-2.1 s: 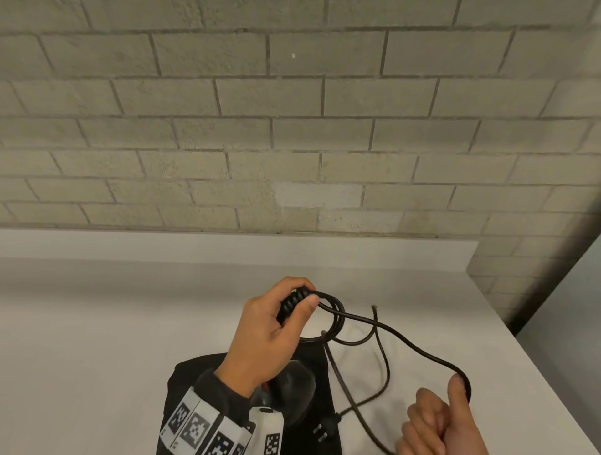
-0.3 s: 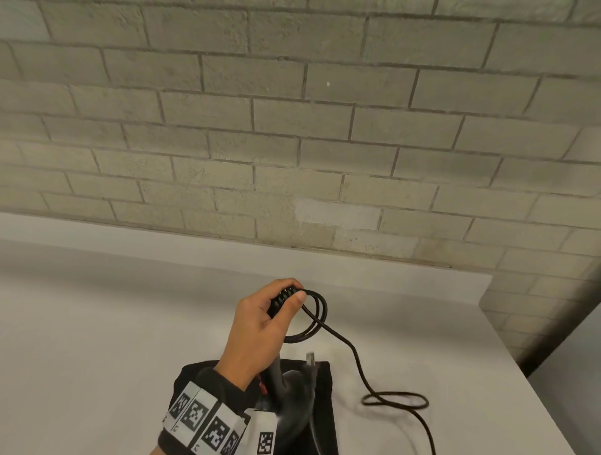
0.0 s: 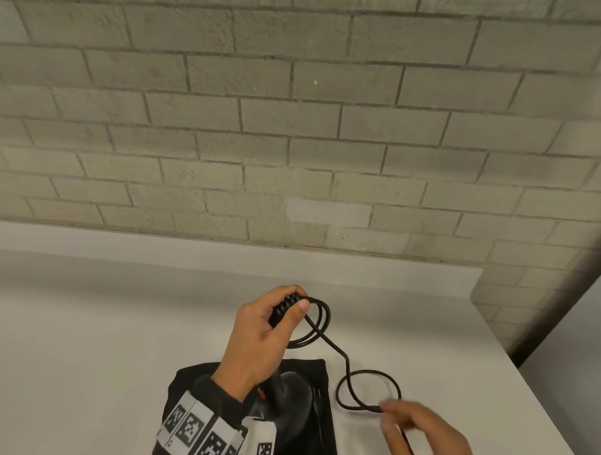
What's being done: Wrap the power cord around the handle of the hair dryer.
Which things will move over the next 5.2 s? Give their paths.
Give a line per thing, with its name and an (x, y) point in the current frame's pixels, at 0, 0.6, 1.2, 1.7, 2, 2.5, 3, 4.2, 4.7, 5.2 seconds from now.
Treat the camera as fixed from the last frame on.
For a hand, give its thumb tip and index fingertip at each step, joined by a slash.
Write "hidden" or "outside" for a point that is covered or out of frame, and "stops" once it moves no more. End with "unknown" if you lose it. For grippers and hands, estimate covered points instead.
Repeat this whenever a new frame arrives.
black hair dryer: (286, 400) (290, 405) (299, 412) (298, 409) (297, 408) (296, 407) (296, 398) (288, 392) stops
black power cord: (315, 325) (320, 328) (328, 338) (328, 336) (329, 333) (329, 335) (323, 326) (315, 316) (321, 323) (307, 322)
left hand: (302, 305)/(308, 297) (316, 313)/(323, 314) (341, 337)/(327, 350) (333, 333)/(327, 348) (330, 327)/(325, 331) (330, 322)/(335, 317) (323, 314)/(327, 313) (295, 295)/(300, 291) (301, 300)/(306, 297) (287, 294)/(294, 294)
right hand: (380, 441)/(378, 410) (348, 312)/(334, 305) (333, 301)/(320, 296) (330, 344)/(327, 317) (332, 340)/(325, 330) (325, 342)/(316, 324) (312, 340)/(309, 321) (393, 391)/(377, 359) unknown

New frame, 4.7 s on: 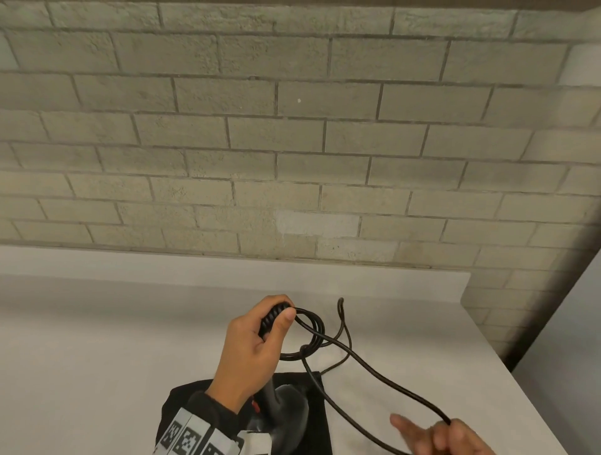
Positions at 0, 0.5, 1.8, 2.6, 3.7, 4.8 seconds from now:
black hair dryer: (282, 409) (280, 411) (287, 420) (291, 435) (299, 440) (314, 418)
black power cord: (311, 335) (298, 335) (319, 345) (321, 349) (331, 356) (335, 335)
left hand: (290, 313)/(296, 309) (277, 308)/(283, 307) (307, 322)/(311, 318) (331, 360)/(324, 340) (336, 355)/(330, 344) (333, 323)/(326, 310)

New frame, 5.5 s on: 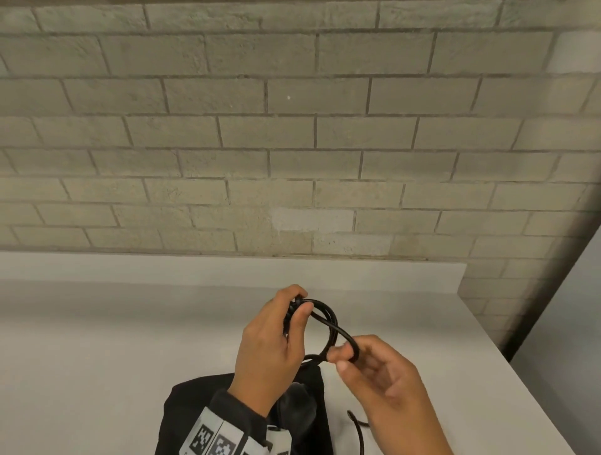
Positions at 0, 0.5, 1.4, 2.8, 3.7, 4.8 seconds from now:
black hair dryer: (295, 405) (296, 404) (292, 408) (287, 403) (285, 407) (285, 414)
black power cord: (317, 327) (324, 332) (310, 324) (301, 316) (310, 326) (314, 337)
left hand: (306, 303)/(307, 292) (307, 306)/(306, 297) (284, 296)/(282, 289) (284, 291)/(279, 285) (297, 307)/(292, 297) (315, 325)/(306, 315)
right hand: (335, 367)/(336, 368) (349, 414)/(378, 405) (420, 409)/(412, 428) unknown

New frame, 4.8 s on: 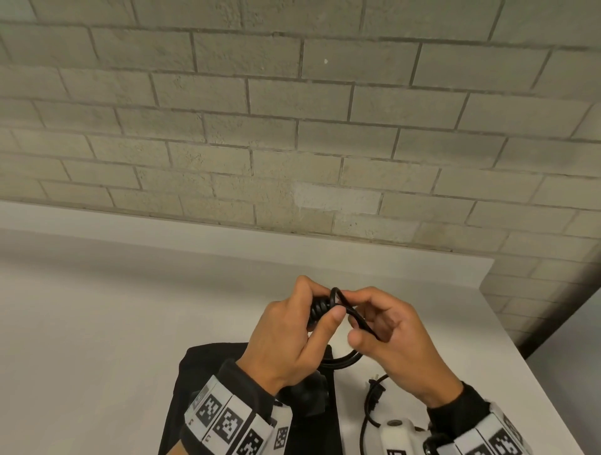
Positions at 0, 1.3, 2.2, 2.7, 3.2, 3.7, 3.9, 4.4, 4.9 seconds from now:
black power cord: (338, 319) (336, 313) (342, 310) (345, 310) (320, 300) (330, 303) (336, 307) (331, 304) (337, 306)
left hand: (341, 307)/(331, 296) (329, 286)/(322, 277) (329, 279)/(324, 270) (333, 281)/(328, 271) (304, 270)/(302, 265) (318, 276)/(314, 270) (325, 274)/(320, 270) (318, 272)/(314, 266) (325, 277)/(321, 269)
right hand: (346, 330)/(337, 301) (345, 345)/(338, 345) (386, 403)/(383, 374) (454, 403)/(429, 384) (454, 405)/(447, 427) outside/(456, 416) (377, 432)/(405, 363) (317, 397)/(303, 405) (433, 445)/(412, 426)

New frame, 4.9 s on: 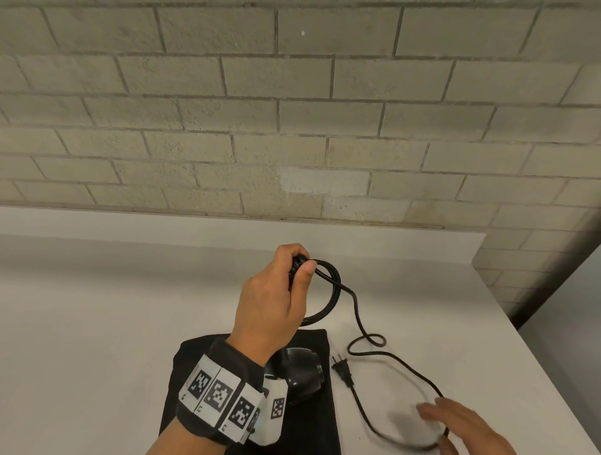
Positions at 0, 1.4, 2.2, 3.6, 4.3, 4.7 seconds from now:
black hair dryer: (297, 370) (300, 388) (303, 382) (305, 371) (307, 371) (299, 370)
black power cord: (324, 291) (340, 318) (337, 301) (334, 299) (345, 298) (328, 293)
left hand: (309, 261)/(307, 254) (346, 295)/(329, 305) (334, 288)/(329, 273) (327, 271)/(320, 263) (338, 270)/(332, 263) (319, 264)/(313, 257)
right hand: (427, 420)/(406, 403) (342, 274)/(340, 269) (335, 302)/(332, 306) (342, 360)/(346, 335) (420, 318)/(423, 330) (392, 338)/(416, 388)

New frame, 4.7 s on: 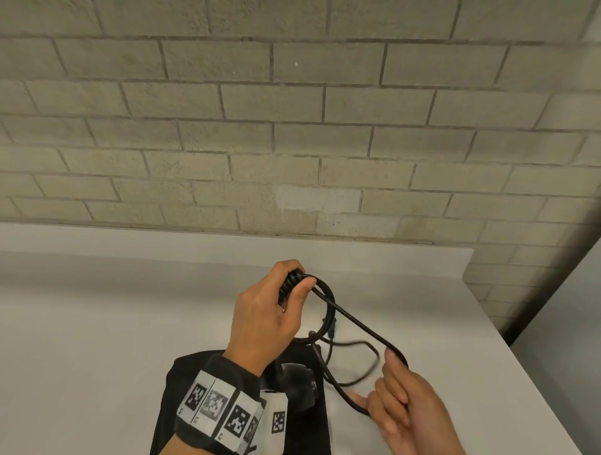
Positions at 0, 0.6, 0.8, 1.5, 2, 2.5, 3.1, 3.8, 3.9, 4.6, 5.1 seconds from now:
black hair dryer: (291, 383) (285, 384) (286, 384) (280, 377) (285, 383) (290, 389) (293, 393) (290, 403) (290, 403) (290, 397) (290, 390)
black power cord: (319, 308) (305, 301) (306, 304) (314, 304) (308, 302) (318, 311) (321, 317) (323, 330) (323, 332) (319, 318) (308, 301)
left hand: (310, 279)/(305, 272) (294, 276)/(290, 271) (297, 279)/(293, 273) (309, 281)/(304, 274) (298, 275)/(296, 271) (310, 286)/(308, 280) (309, 292)/(314, 283) (331, 315)/(326, 300) (330, 315)/(327, 301) (316, 307)/(317, 287) (307, 289)/(303, 276)
right hand: (382, 352)/(405, 400) (431, 403)/(454, 431) (430, 423)/(460, 446) (281, 362)/(282, 341) (399, 430)/outside (375, 365)/(375, 350) (347, 317)/(342, 312) (321, 287)/(314, 280) (323, 291)/(320, 290) (318, 323)/(321, 328) (306, 318)/(308, 295)

